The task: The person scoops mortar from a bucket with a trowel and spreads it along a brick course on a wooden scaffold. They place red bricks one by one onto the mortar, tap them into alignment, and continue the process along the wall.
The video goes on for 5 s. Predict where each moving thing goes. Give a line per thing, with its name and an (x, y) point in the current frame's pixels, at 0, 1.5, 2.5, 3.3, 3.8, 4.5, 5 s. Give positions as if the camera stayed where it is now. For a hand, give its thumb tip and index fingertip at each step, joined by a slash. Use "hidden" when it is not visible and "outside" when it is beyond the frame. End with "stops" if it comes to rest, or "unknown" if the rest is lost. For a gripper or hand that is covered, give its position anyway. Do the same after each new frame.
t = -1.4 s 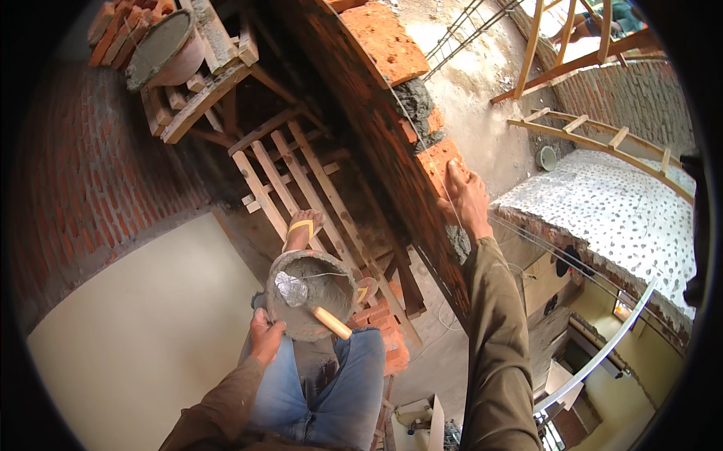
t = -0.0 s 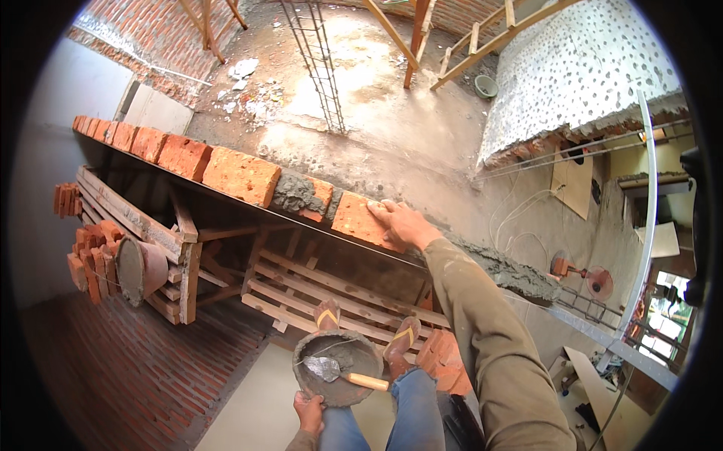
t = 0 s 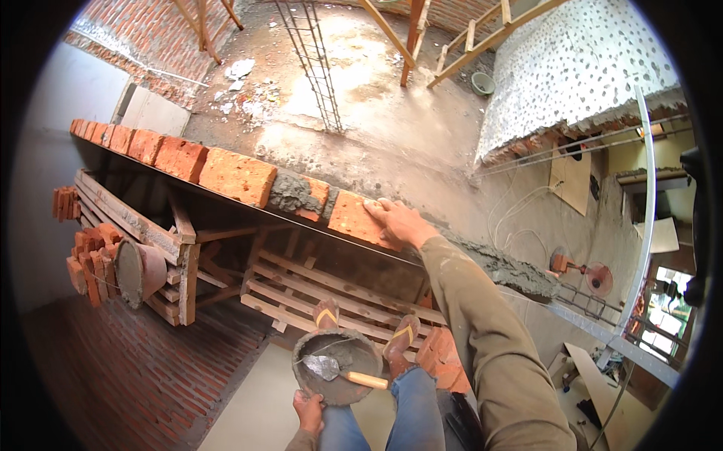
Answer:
mortar bucket: (337, 366) (376, 362) (366, 379) (368, 372) (362, 372) (350, 368) (348, 359)
red brick: hidden (479, 371) (436, 241) (432, 244) (436, 245) (444, 245) (444, 245)
left hand: (320, 395)/(311, 390) (352, 389)/(345, 381) (351, 411)/(344, 402) (351, 404)/(343, 395) (347, 404)/(339, 394) (329, 397)/(320, 390) (321, 382)/(314, 376)
right hand: (383, 233)/(366, 200) (472, 377)/(500, 355) (436, 263)/(429, 220) (442, 250)/(438, 219) (409, 226)/(409, 203) (436, 359)/(443, 354) (436, 373)/(452, 379)

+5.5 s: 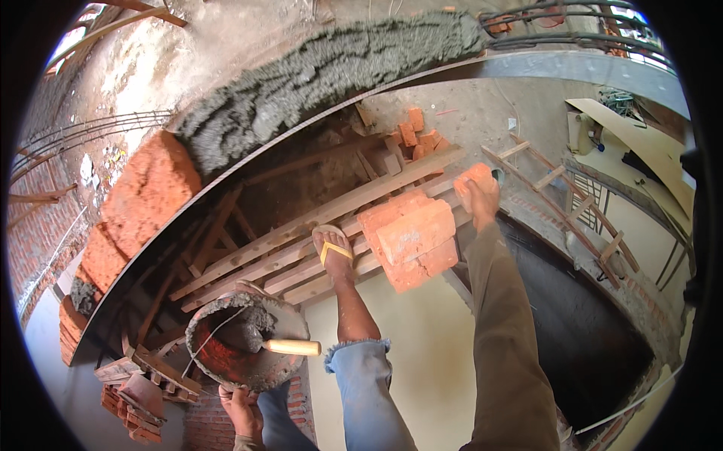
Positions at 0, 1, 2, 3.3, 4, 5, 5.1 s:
mortar bucket: (245, 339) (267, 336) (276, 362) (290, 365) (286, 362) (282, 355) (281, 355)
red half brick: (474, 182) (442, 181) stops
red brick with mortar stain: (416, 232) (407, 225) (209, 39) (268, 98) (271, 103) (262, 105) (259, 105)
left hand: (242, 385)/(232, 381) (256, 384)/(243, 380) (279, 402)/(267, 398) (294, 404)/(282, 402) (290, 402)/(277, 400) (286, 397)/(274, 395) (285, 396)/(272, 395)
right hand: (465, 179)/(490, 175) (409, 209)/(457, 212) (300, 98)/outside (306, 123)/(223, 97) (314, 133)/(225, 107) (278, 135)/(227, 108) (270, 132)/(222, 104)

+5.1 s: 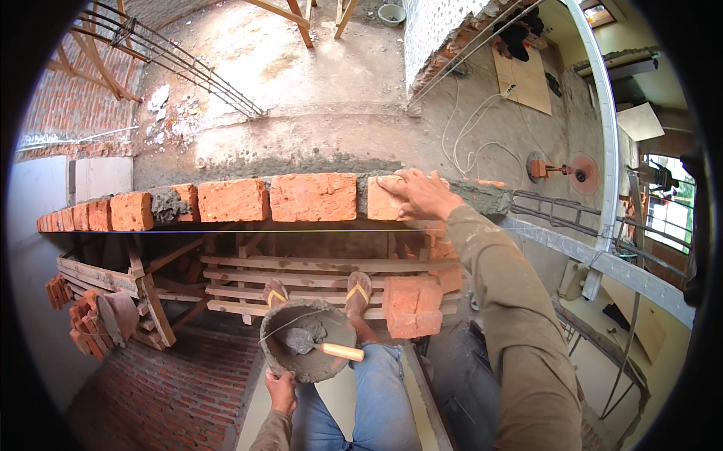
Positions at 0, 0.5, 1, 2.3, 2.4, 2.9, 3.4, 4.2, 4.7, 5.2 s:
mortar bucket: (307, 341) (301, 343) (288, 330) (304, 297) (307, 297) (314, 298) stops
broken red brick: hidden hidden (446, 323) (426, 323) (427, 324) (454, 321) (451, 302) (448, 307) stops
red brick: hidden hidden (431, 299) (431, 299) (431, 299) (431, 299) (431, 299) (429, 301) (429, 315) (460, 286)
left hand: (292, 372)/(282, 367) (284, 374)/(274, 367) (266, 359)/(257, 352) (307, 327)/(306, 327) (310, 322)/(309, 322) (313, 323)/(314, 324) (322, 329)/(322, 329) (316, 323)/(316, 322) (377, 337)/(372, 316) (448, 316)/(435, 266)
right hand: (399, 210)/(382, 179) (349, 185)/(343, 181) (374, 283)/(382, 270) (414, 313)/(428, 335) (415, 317)/(429, 336) (441, 325)/(464, 320) (437, 306)/(458, 307) (410, 312)/(438, 298) (426, 318)/(439, 306) (422, 336)/(416, 299)

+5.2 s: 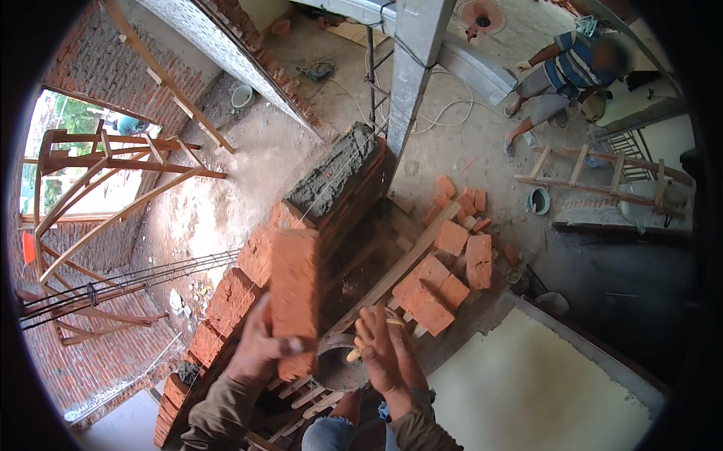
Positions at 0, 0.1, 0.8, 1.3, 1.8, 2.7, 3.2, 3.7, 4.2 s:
red brick: (295, 301) (255, 252) (341, 145) (345, 147) (348, 148) (346, 152) (340, 156) stops
left hand: (302, 342)/(298, 290) (267, 292)/(258, 241) (341, 175)/(310, 140) (343, 181)/(314, 140) (350, 182)/(319, 140) (332, 152)/(302, 128) (331, 365)/(315, 347) (293, 318)/(284, 309) (282, 283)/(274, 276)
right hand: (370, 357)/(378, 310) (345, 369)/(354, 343) (328, 383)/(337, 374) (333, 378)/(340, 371) (336, 380)/(343, 373) (342, 379)/(350, 372) (342, 362)/(336, 361) (320, 276)/(340, 253) (305, 228)/(327, 211)

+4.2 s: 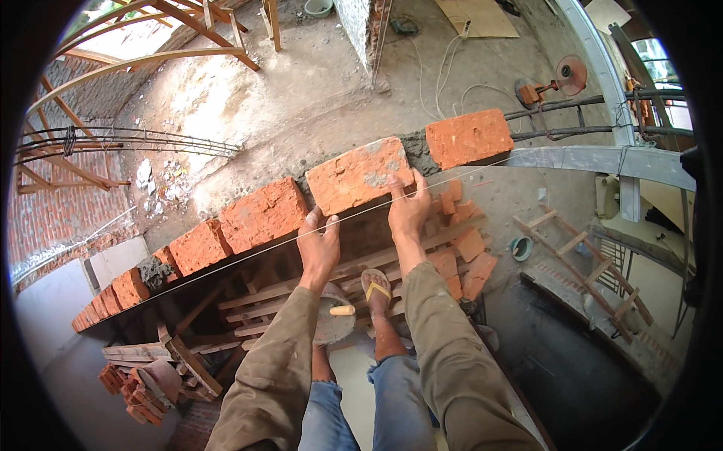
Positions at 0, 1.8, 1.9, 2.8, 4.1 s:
mortar bucket: (333, 315) (333, 315) (333, 315) (333, 308) (146, 392)
trowel with wooden handle: (339, 311) (339, 311) (339, 311) (345, 302) (174, 439)
left hand: (332, 217)/(321, 205) (334, 360)/(328, 354) (334, 364)/(329, 360) (331, 333)/(332, 333) (142, 415)/(127, 398)
right hand: (390, 175)/(411, 170) (302, 248)/(272, 205) (301, 241)/(267, 197) (352, 308)/(350, 299) (181, 444)/(172, 432)

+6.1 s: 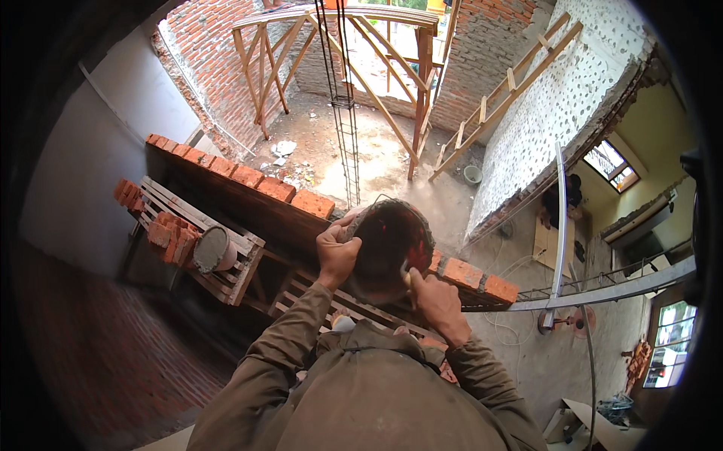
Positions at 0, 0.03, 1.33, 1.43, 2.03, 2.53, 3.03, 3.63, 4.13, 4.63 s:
mortar bucket: (386, 248) (386, 249) (394, 271) (393, 275) (346, 308) (320, 309) (323, 243) (330, 219) (357, 229) (386, 232)
trowel with wooden handle: (406, 271) (412, 266) (389, 300) (393, 303) (389, 252) (372, 225) (336, 259) (342, 251) (362, 264) (420, 260)
left hand: (355, 236)/(343, 247) (357, 238)/(346, 248) (362, 262)/(359, 249) (359, 271)/(354, 251) (332, 319)/(320, 310) (306, 317)/(294, 310) (299, 252)/(292, 239) (305, 219)/(304, 206) (324, 225)/(322, 221) (363, 231)/(362, 227)
right hand: (411, 291)/(416, 274) (415, 287)/(421, 270) (402, 317)/(398, 322) (408, 320)/(405, 325) (403, 263)/(400, 267) (380, 246)/(383, 235) (342, 269)/(347, 260) (344, 259)/(349, 252) (366, 270)/(367, 277) (419, 267)/(426, 261)

